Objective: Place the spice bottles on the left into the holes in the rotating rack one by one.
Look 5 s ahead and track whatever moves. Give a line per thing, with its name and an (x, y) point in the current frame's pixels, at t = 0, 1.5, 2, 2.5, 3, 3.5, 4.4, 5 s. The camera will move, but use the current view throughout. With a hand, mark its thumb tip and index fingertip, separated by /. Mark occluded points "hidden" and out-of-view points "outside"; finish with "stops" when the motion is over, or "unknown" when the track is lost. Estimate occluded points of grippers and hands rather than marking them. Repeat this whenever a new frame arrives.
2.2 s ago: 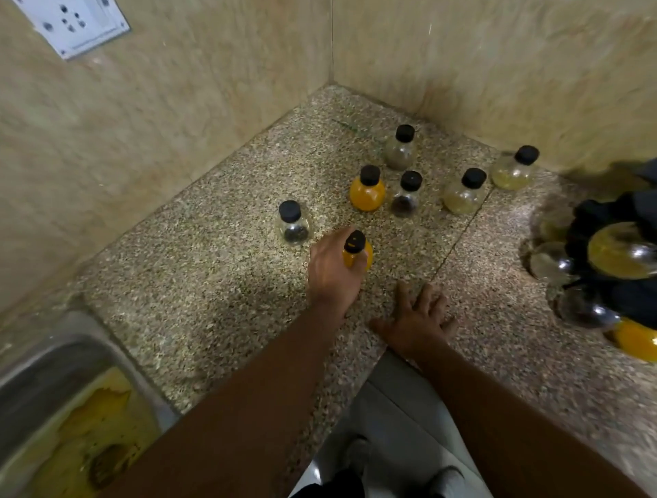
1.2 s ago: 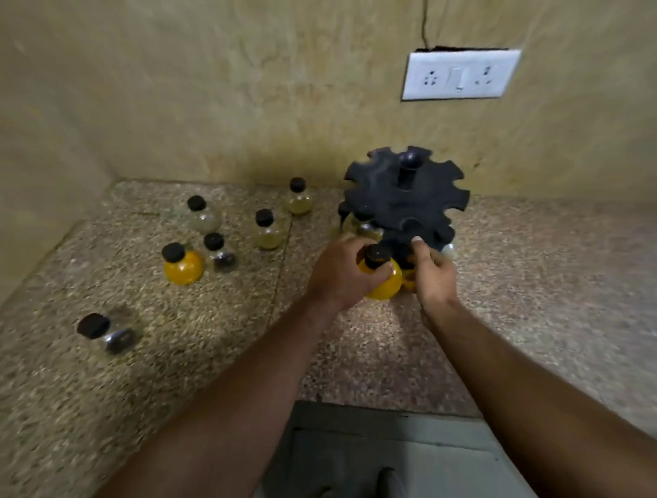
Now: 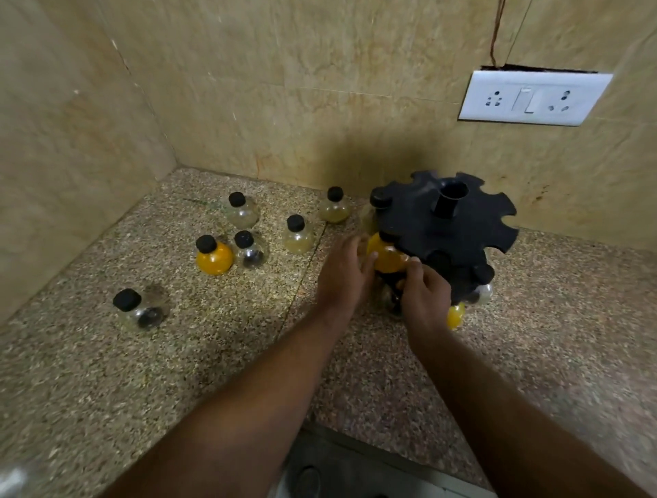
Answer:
orange spice bottle with black cap: (387, 253) hidden (372, 211) stops
clear bottle of dark spice: (141, 310) (148, 301) (233, 284) (371, 283) (435, 278) (429, 273) (380, 244) (380, 244)
left hand: (378, 250)/(366, 235) (152, 289)/(136, 292) (240, 280)/(228, 274) (385, 288)/(371, 267) (449, 277)/(435, 244) (441, 266)/(421, 241) (305, 251)/(292, 242) (300, 227)/(291, 214)
right hand: (417, 258)/(403, 286) (185, 334)/(206, 297) (260, 279)/(270, 275) (412, 270)/(403, 295) (462, 256)/(455, 264) (455, 263)/(449, 269) (315, 274)/(314, 273) (283, 284)/(311, 257)

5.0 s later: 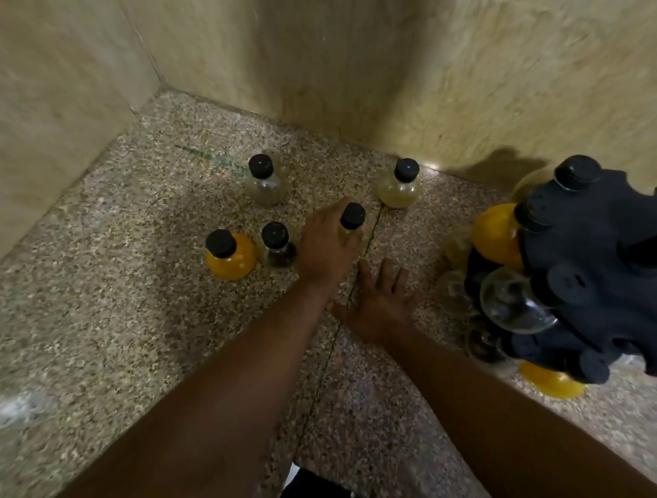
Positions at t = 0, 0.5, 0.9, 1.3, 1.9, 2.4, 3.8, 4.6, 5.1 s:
pale yellow spice bottle with black cap: (349, 225) (350, 233) (385, 294) (513, 386) (599, 375) (535, 309) (516, 250) stops
pale yellow spice bottle with black cap: (398, 186) (398, 186) (398, 186) (398, 186) (398, 186) (398, 186) (403, 181) (388, 204) (439, 306)
left hand: (362, 226)/(346, 200) (367, 237)/(349, 210) (410, 307)/(390, 276) (545, 405)/(516, 356) (646, 377)/(620, 321) (560, 295)/(538, 245) (417, 186)/(411, 158) (411, 205)/(397, 183) (475, 326)/(458, 298)
right hand: (330, 301)/(364, 259) (355, 300)/(373, 262) (423, 334)/(422, 320) (639, 392)/(597, 413) outside (606, 339)/(574, 350) (346, 246)/(382, 217) (366, 275)/(388, 244) (488, 354)/(478, 334)

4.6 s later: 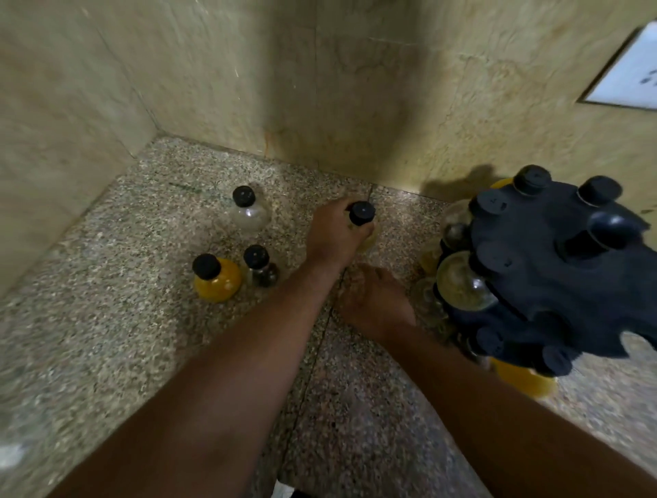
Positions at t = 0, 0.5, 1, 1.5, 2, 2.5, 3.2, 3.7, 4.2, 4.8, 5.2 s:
pale yellow spice bottle with black cap: (360, 224) (412, 321) (541, 375) (559, 361) (528, 326) (479, 289) stops
clear bottle of dark spice: (262, 267) (262, 267) (262, 267) (262, 267) (262, 267) (262, 267) (265, 265) (271, 268) (328, 285) (516, 369) (545, 349)
black rotating spice rack: (570, 272) (570, 272) (555, 262) (553, 256) (559, 256) (534, 279) (534, 279) (534, 279) (534, 279) (534, 279) (543, 249)
left hand: (377, 223)/(364, 204) (437, 328)/(420, 304) (578, 378)/(543, 325) (598, 359)/(563, 305) (558, 322)/(516, 278) (380, 299)/(364, 285) (270, 265)/(242, 244) (278, 265)/(253, 248) (348, 291)/(321, 264) (578, 401)/(529, 342) (607, 373)/(572, 319)
right hand: (343, 290)/(363, 260) (452, 355)/(445, 338) (606, 345)/(575, 347) (606, 337)/(599, 353) (592, 340)/(565, 351) (408, 331)/(401, 320) (275, 326)/(302, 276) (283, 323)/(304, 275) (368, 310)/(371, 297) (617, 374)/(587, 363) (631, 344)/(622, 357)

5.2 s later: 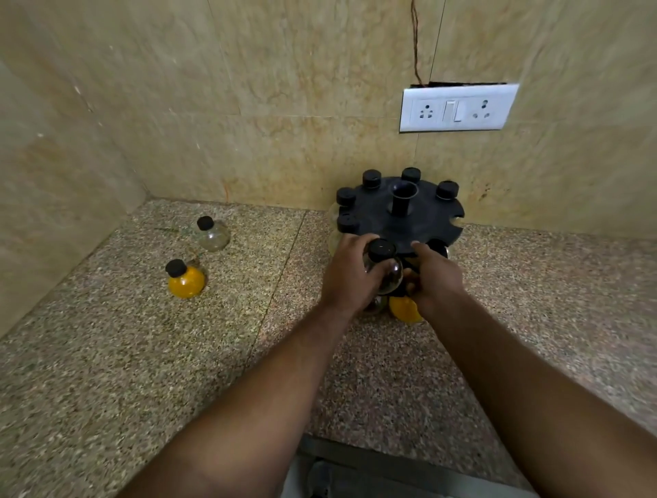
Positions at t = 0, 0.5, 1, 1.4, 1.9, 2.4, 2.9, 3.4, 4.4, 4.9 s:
clear bottle of dark spice: (385, 268) (383, 260) (354, 242) (342, 225) stops
orange spice bottle with black cap: (185, 280) (185, 280) (185, 280) (185, 280) (185, 280) (188, 277) (205, 278) (285, 276) (383, 262) (377, 261)
black rotating spice rack: (399, 221) (403, 222) (408, 223) (409, 244) (409, 244) (409, 244) (409, 244) (409, 244) (404, 221) (405, 222)
left hand: (394, 259)/(376, 236) (392, 249)/(372, 229) (347, 231)/(338, 219) (297, 256)/(294, 250) (194, 295)/(174, 300) (185, 265)/(174, 266) (203, 265)/(187, 265) (285, 264)/(266, 258) (390, 250)/(377, 233) (382, 243)/(367, 227)
right hand: (412, 245)/(409, 253) (405, 246)/(404, 255) (385, 245)/(369, 254) (317, 262)/(312, 275) (226, 298)/(236, 283) (200, 322)/(222, 283) (223, 294)/(238, 274) (309, 267)/(312, 262) (406, 246)/(402, 249) (406, 249)/(394, 256)

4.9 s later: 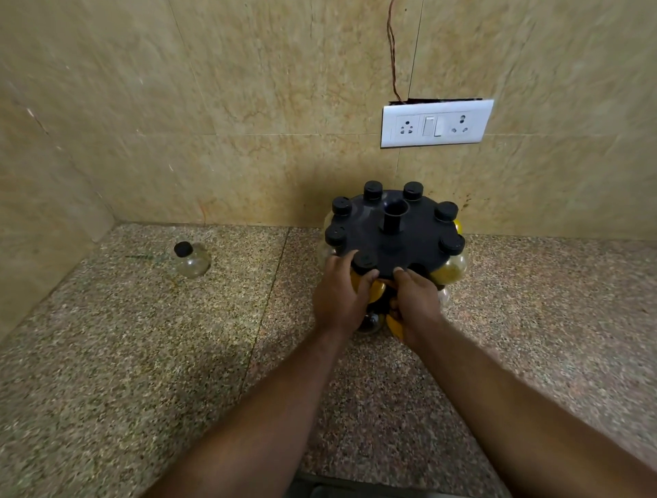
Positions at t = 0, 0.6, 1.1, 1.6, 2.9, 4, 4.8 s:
orange spice bottle with black cap: (370, 282) (338, 266) stops
clear bottle of greyish spice: (190, 260) (190, 260) (190, 260) (189, 255) (259, 277) (386, 295) (392, 290)
black rotating spice rack: (391, 236) (400, 249) (400, 249) (400, 249) (400, 249) (391, 235) (394, 237)
left hand: (375, 266)/(358, 250) (287, 266)/(280, 258) (204, 272)/(182, 268) (191, 249)/(172, 240) (272, 270)/(247, 252) (395, 286)/(381, 259) (398, 281)/(372, 247)
right hand: (400, 270)/(388, 278) (296, 287)/(291, 296) (227, 290)/(239, 276) (201, 301)/(217, 269) (289, 270)/(293, 283) (409, 271)/(409, 282) (412, 282)/(408, 288)

